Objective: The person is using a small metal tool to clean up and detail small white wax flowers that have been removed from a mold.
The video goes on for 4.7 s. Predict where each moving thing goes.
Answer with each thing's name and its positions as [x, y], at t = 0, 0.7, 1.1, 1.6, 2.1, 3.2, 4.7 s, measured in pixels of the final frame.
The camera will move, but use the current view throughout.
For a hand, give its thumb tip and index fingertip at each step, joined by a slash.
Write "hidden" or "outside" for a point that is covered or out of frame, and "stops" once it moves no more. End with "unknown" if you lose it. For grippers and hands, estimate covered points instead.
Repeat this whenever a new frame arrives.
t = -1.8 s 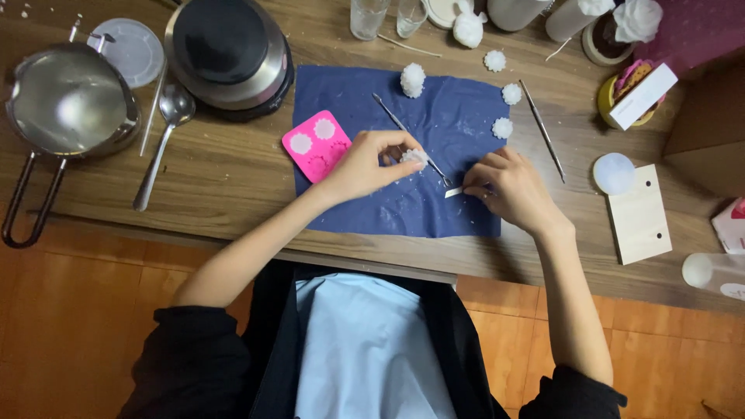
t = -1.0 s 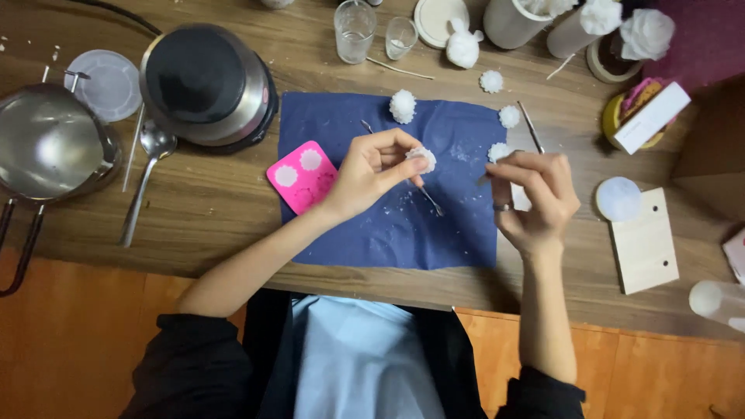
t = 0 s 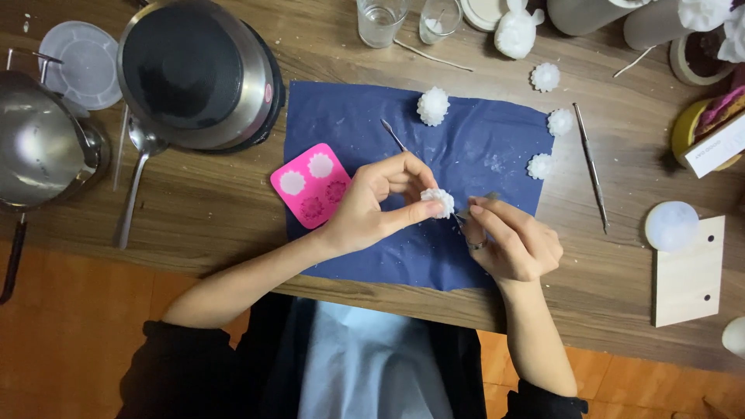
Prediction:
white wax flower: [438, 203] [442, 211] [444, 217] [448, 229] [443, 217] [444, 222] [445, 237]
small flat metal blade: [478, 206] [477, 210] [473, 213] [485, 214] [476, 213] [473, 216] [468, 223]
left hand: [441, 206]/[436, 189] [443, 216]/[441, 197] [444, 222]/[446, 202] [449, 234]/[451, 222] [446, 223]/[449, 214] [448, 227]/[451, 219] [447, 240]/[450, 246]
right hand: [475, 205]/[468, 213] [473, 209]/[466, 214] [474, 212]/[464, 220] [483, 214]/[477, 221] [473, 213]/[470, 219] [473, 219]/[466, 222] [476, 229]/[471, 233]

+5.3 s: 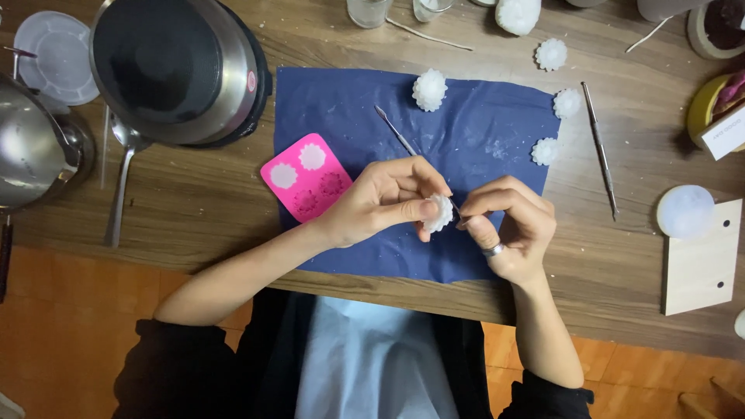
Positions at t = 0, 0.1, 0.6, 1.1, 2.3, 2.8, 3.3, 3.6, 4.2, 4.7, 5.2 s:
white wax flower: [439, 213] [439, 213] [440, 219] [440, 216] [438, 213] [416, 194] [342, 228] [340, 238] [432, 193] [426, 206] [427, 209]
small flat metal blade: [464, 220] [464, 220] [461, 218] [459, 212] [462, 216] [507, 193] [557, 259] [549, 273] [490, 199] [477, 197] [467, 202]
left hand: [439, 207]/[452, 198] [439, 208]/[453, 197] [440, 212]/[455, 202] [440, 211]/[453, 199] [440, 214]/[451, 198] [429, 192]/[444, 192] [356, 238]/[361, 227] [356, 246]/[351, 243] [441, 202]/[447, 191] [431, 210]/[436, 185] [433, 213]/[442, 189]
right hand: [462, 213]/[462, 212] [460, 212]/[460, 211] [458, 212]/[458, 212] [455, 212]/[453, 213] [460, 215]/[460, 211] [522, 164]/[523, 176] [588, 236]/[577, 246] [569, 260]/[573, 279] [489, 192]/[491, 196] [469, 195]/[465, 201] [463, 204]/[455, 212]

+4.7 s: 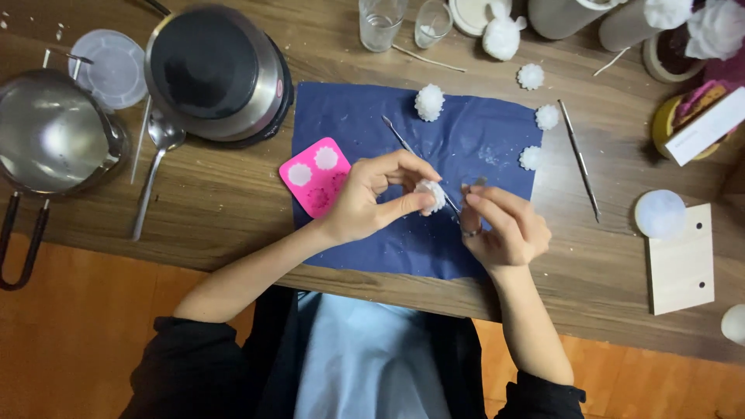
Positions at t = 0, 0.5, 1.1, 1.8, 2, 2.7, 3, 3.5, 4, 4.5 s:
white wax flower: [430, 197] [430, 199] [431, 202] [434, 207] [433, 208] [434, 207] [434, 208] [434, 212] [436, 212] [420, 196]
small flat metal blade: [474, 193] [465, 198] [463, 200] [456, 202] [460, 203] [458, 203] [457, 203] [452, 203] [465, 199] [469, 184]
left hand: [434, 201]/[438, 178] [436, 203]/[444, 182] [437, 205]/[444, 186] [438, 209]/[448, 194] [437, 213]/[446, 195] [436, 213]/[444, 190] [436, 215]/[440, 193] [437, 217]/[441, 196] [438, 215]/[441, 198] [426, 201]/[424, 184]
right hand: [467, 192]/[464, 197] [462, 200]/[455, 207] [460, 207]/[454, 214] [463, 243]/[454, 219] [458, 220]/[451, 218] [457, 209]/[452, 216] [455, 209]/[452, 216] [451, 236]/[449, 217] [466, 205]/[456, 208] [467, 186]/[464, 186]

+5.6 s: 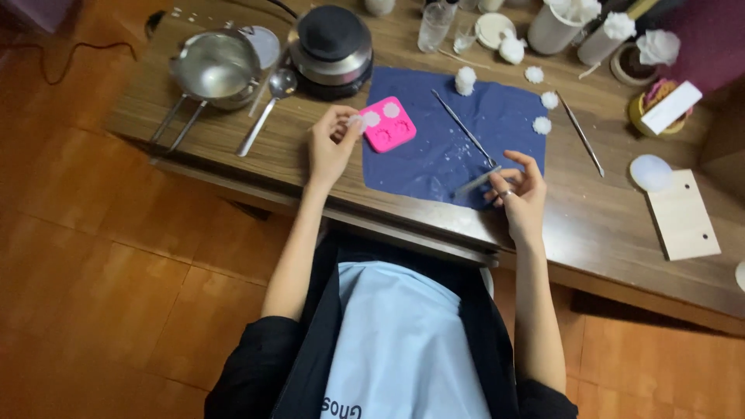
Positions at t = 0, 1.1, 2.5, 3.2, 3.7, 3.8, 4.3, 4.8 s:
white wax flower: [357, 122] [359, 126] [361, 128] [362, 126] [408, 126] [426, 125] [509, 82] [501, 90]
small flat metal blade: [477, 182] [497, 181] [506, 183] [503, 171] [529, 161] [530, 154] [542, 88] [529, 94]
left hand: [358, 124]/[357, 115] [361, 125]/[361, 116] [362, 129]/[362, 121] [364, 125]/[362, 115] [413, 130]/[408, 113] [432, 128]/[429, 112] [513, 85]/[514, 71] [505, 94]/[505, 89]
right hand: [493, 174]/[507, 154] [498, 148]/[496, 149] [513, 159]/[520, 156] [512, 161]/[526, 141] [526, 146]/[531, 143] [527, 141]/[530, 139] [539, 84]/[549, 86] [523, 95]/[527, 98]

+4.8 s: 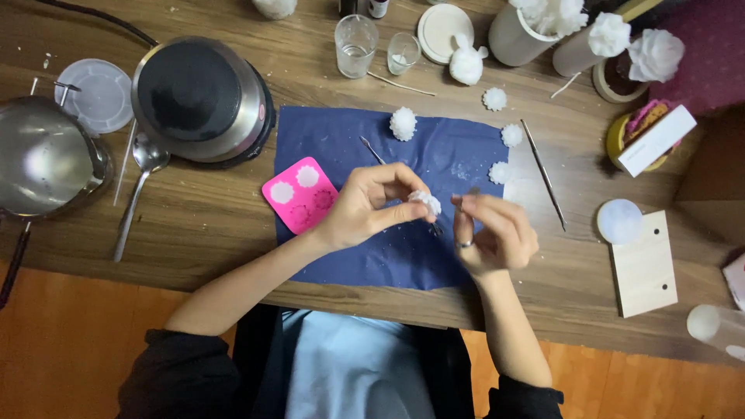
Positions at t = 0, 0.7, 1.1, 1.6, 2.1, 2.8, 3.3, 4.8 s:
white wax flower: [425, 204] [426, 210] [426, 212] [427, 212] [427, 214] [427, 221] stops
small flat metal blade: [464, 201] [466, 207] [460, 207] [456, 206] [456, 208] [454, 212] [457, 213] [444, 224]
left hand: [431, 213]/[431, 202] [429, 218]/[431, 208] [430, 219]/[432, 209] [428, 218]/[434, 210] [428, 220]/[435, 211] [429, 228]/[436, 217] [430, 233]/[436, 226] [424, 222]/[438, 214]
right hand: [456, 205]/[463, 204] [454, 214]/[455, 219] [453, 211]/[455, 217] [450, 211]/[453, 219] [450, 214]/[451, 221] [446, 226]/[446, 228] [446, 220]/[454, 226] [438, 222]/[439, 223]

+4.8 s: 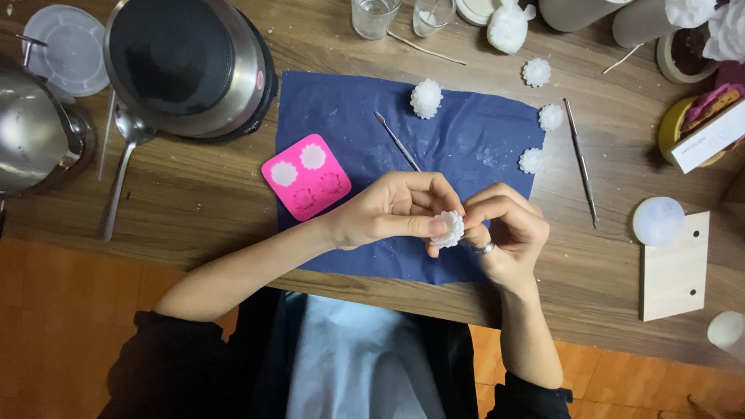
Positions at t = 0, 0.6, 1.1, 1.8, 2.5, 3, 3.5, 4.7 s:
white wax flower: [447, 228] [447, 224] [449, 222] [445, 211] [445, 216] [445, 220] [451, 224] [443, 215]
small flat metal blade: [468, 229] [466, 227] [469, 222] [474, 215] [473, 217] [469, 214] [479, 213] [462, 218]
left hand: [446, 228]/[462, 218] [446, 220]/[461, 208] [446, 220]/[461, 206] [444, 212]/[452, 197] [445, 217]/[454, 201] [444, 222]/[451, 210] [450, 229]/[453, 218] [440, 217]/[455, 200]
right hand: [461, 228]/[461, 226] [458, 225]/[461, 224] [456, 229]/[459, 226] [468, 217]/[467, 227] [466, 217]/[463, 226] [461, 224]/[462, 230] [477, 220]/[481, 229] [456, 216]/[459, 213]

